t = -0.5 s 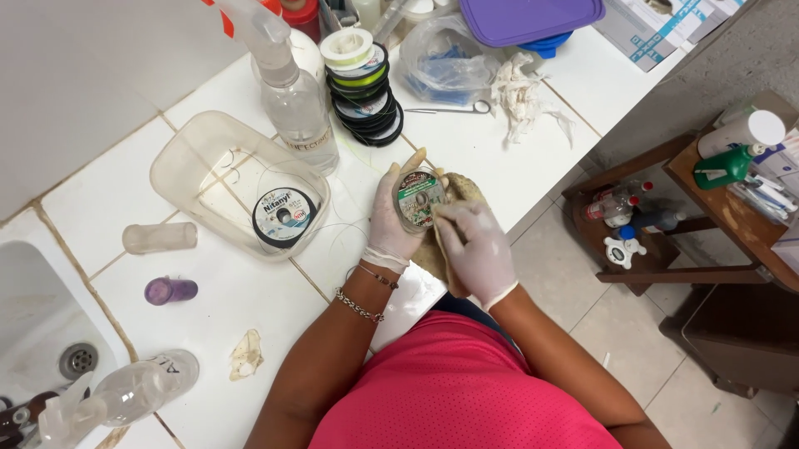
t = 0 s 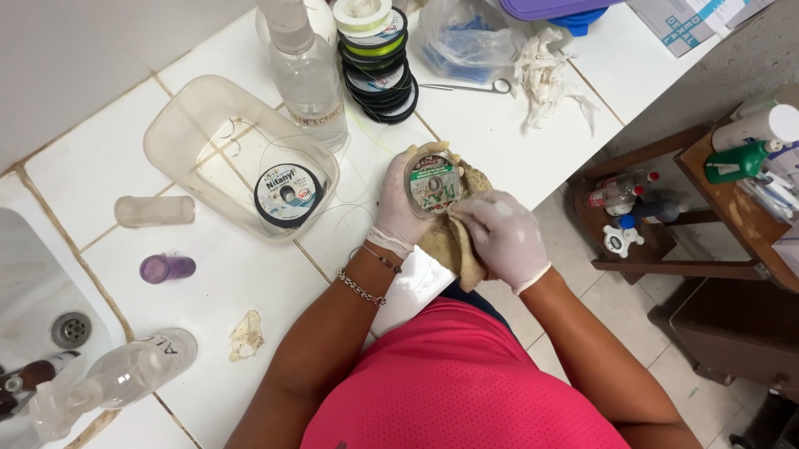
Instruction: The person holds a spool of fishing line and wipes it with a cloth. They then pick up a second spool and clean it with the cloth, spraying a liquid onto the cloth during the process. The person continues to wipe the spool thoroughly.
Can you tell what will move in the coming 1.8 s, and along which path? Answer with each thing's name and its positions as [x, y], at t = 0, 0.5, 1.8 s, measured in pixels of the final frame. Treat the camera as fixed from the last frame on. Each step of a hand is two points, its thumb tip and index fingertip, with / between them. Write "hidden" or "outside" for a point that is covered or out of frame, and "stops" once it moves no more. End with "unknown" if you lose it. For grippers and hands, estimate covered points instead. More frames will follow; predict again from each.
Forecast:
beige cleaning cloth: [459, 239] [447, 251] [451, 252]
left hand: [414, 148]/[441, 142] [419, 157]/[447, 153] [432, 163]/[463, 160]
right hand: [461, 215]/[456, 213] [431, 223]/[430, 217] [426, 214]/[431, 208]

